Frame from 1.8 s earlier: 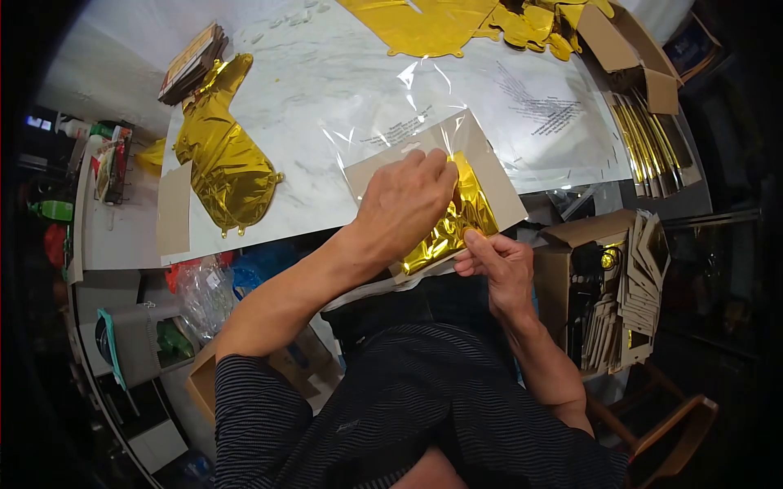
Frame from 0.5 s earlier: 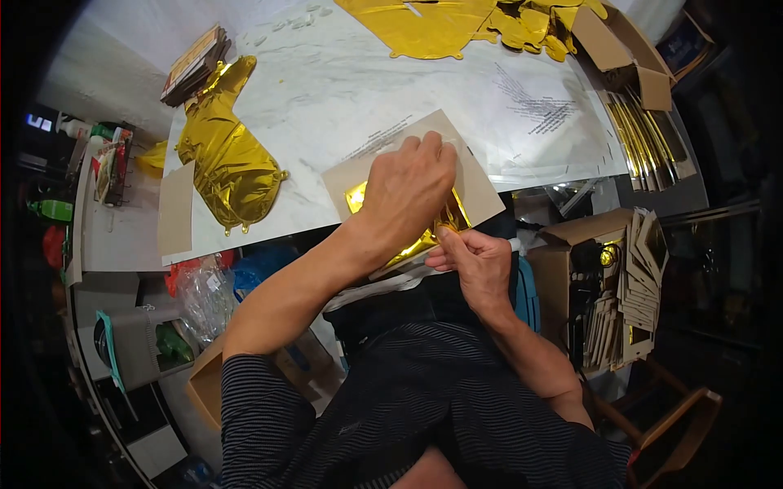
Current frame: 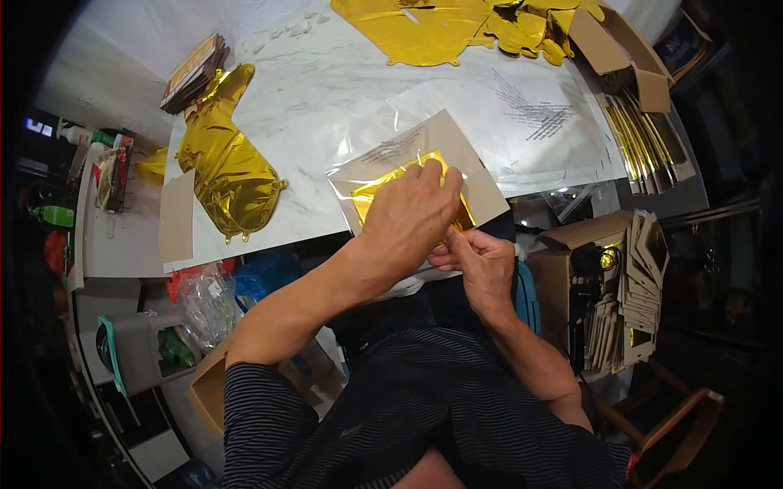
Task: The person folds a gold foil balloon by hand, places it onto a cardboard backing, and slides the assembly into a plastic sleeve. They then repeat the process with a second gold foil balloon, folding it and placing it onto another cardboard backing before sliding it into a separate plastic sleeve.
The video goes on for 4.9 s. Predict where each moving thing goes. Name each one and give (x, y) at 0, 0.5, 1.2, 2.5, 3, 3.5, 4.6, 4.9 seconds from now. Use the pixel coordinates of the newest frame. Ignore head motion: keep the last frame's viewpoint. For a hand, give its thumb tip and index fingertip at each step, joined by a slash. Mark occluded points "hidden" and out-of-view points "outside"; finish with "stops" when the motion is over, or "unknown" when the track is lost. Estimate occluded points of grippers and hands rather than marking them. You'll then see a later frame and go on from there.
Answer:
gold balloon on cardboard in clear sleeve: (418, 191) (425, 188) (427, 187) (414, 179) (425, 170) (416, 188) (386, 198) (386, 202)
left hand: (438, 209)/(441, 185) (428, 200)/(431, 181) (407, 200)/(412, 177) (432, 182)/(433, 161) (444, 174)/(441, 165) (414, 221)/(406, 212) (387, 251)/(400, 257) (392, 252)/(403, 256)

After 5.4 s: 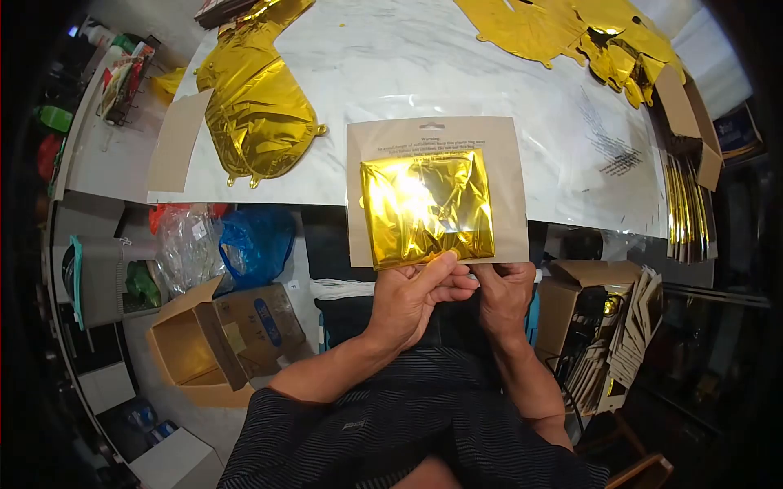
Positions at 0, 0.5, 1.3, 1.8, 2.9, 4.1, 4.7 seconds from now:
gold balloon on cardboard in clear sleeve: (436, 193) (449, 202) (447, 195) (453, 190) (452, 184) (466, 153) (462, 153)
left hand: (444, 255)/(459, 257) (453, 262)/(467, 264) (401, 264)/(404, 249) (403, 264)/(413, 256) (355, 164)/(352, 172) (415, 83)/(429, 80) (420, 82)/(431, 89)
right hand: (470, 253)/(463, 246) (482, 272)/(473, 265) (494, 255)/(480, 259) (494, 258)/(481, 259) (484, 247)/(469, 247) (512, 224)/(502, 233) (509, 224)/(498, 234)

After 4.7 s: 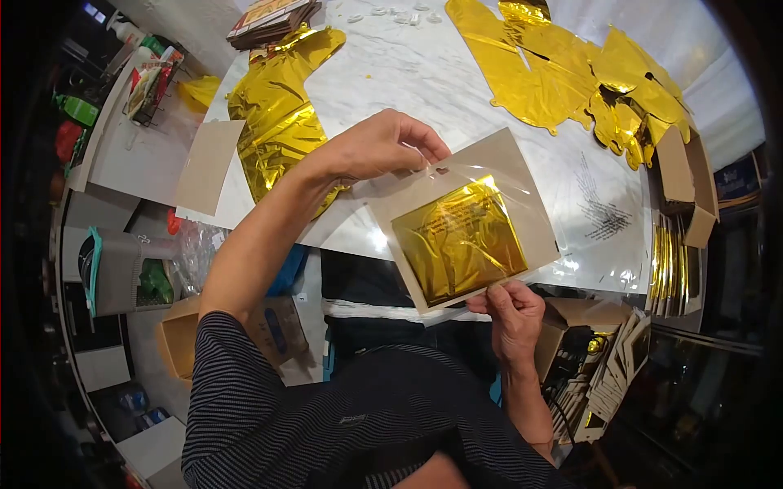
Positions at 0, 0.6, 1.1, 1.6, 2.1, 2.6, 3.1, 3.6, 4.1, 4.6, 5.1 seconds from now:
gold balloon on cardboard in clear sleeve: (461, 225) (464, 233) (455, 225) (447, 177) (445, 171) (450, 174) (446, 178) stops
left hand: (433, 164)/(442, 166) (448, 142)/(443, 170) (452, 159)/(447, 181) (442, 134)/(446, 107) (442, 158)/(452, 129) (449, 158)/(457, 133) (466, 183)/(486, 157) unknown
right hand: (494, 284)/(485, 290) (492, 291)/(483, 294) (483, 280)/(472, 282) (529, 268)/(513, 267) (689, 157)/(695, 159) (686, 168)/(692, 171) (587, 249)/(587, 237) (533, 248)/(536, 239) (519, 235)/(528, 228) (522, 247)/(518, 238) (514, 240)/(519, 232)

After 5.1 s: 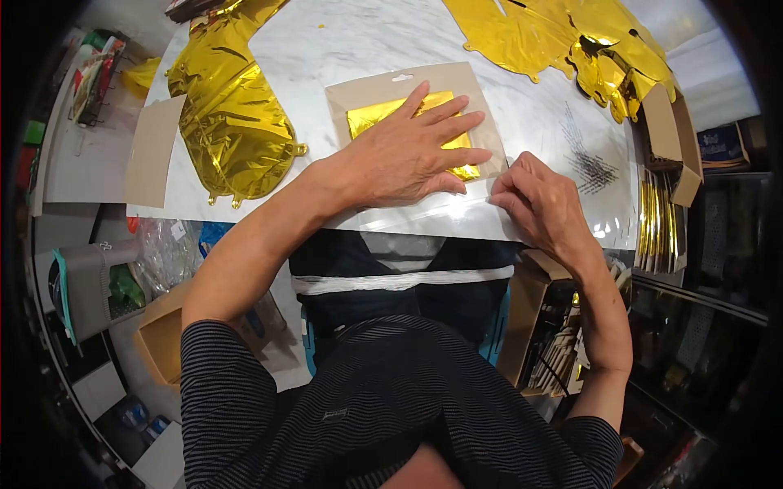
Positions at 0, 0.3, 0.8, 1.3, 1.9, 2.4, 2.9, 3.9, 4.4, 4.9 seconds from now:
gold balloon on cardboard in clear sleeve: (414, 132) (414, 133) (419, 133) (425, 161) (425, 161) (425, 161) (425, 161) (416, 170) (413, 155) (409, 146)
thin clear adhesive liner strip: (445, 208) (447, 210) (425, 319) (462, 258) (496, 272) (480, 258) (420, 302) stops
left hand: (463, 191)/(485, 154) (463, 193)/(487, 156) (465, 186)/(489, 150) (399, 242)/(422, 187) (438, 300)/(446, 264) (392, 249)/(390, 238) (390, 289)/(404, 266) (367, 219)/(370, 202) (351, 205)/(369, 195) (413, 268)/(420, 197)
right hand: (502, 197)/(507, 188) (499, 201)/(508, 196) (468, 347)/(458, 342) (507, 264)/(514, 264) (503, 282)/(511, 273) (510, 272)/(513, 267) (497, 258)/(504, 217) (486, 215)/(492, 208) (501, 188)/(516, 164) (453, 267)/(447, 189)

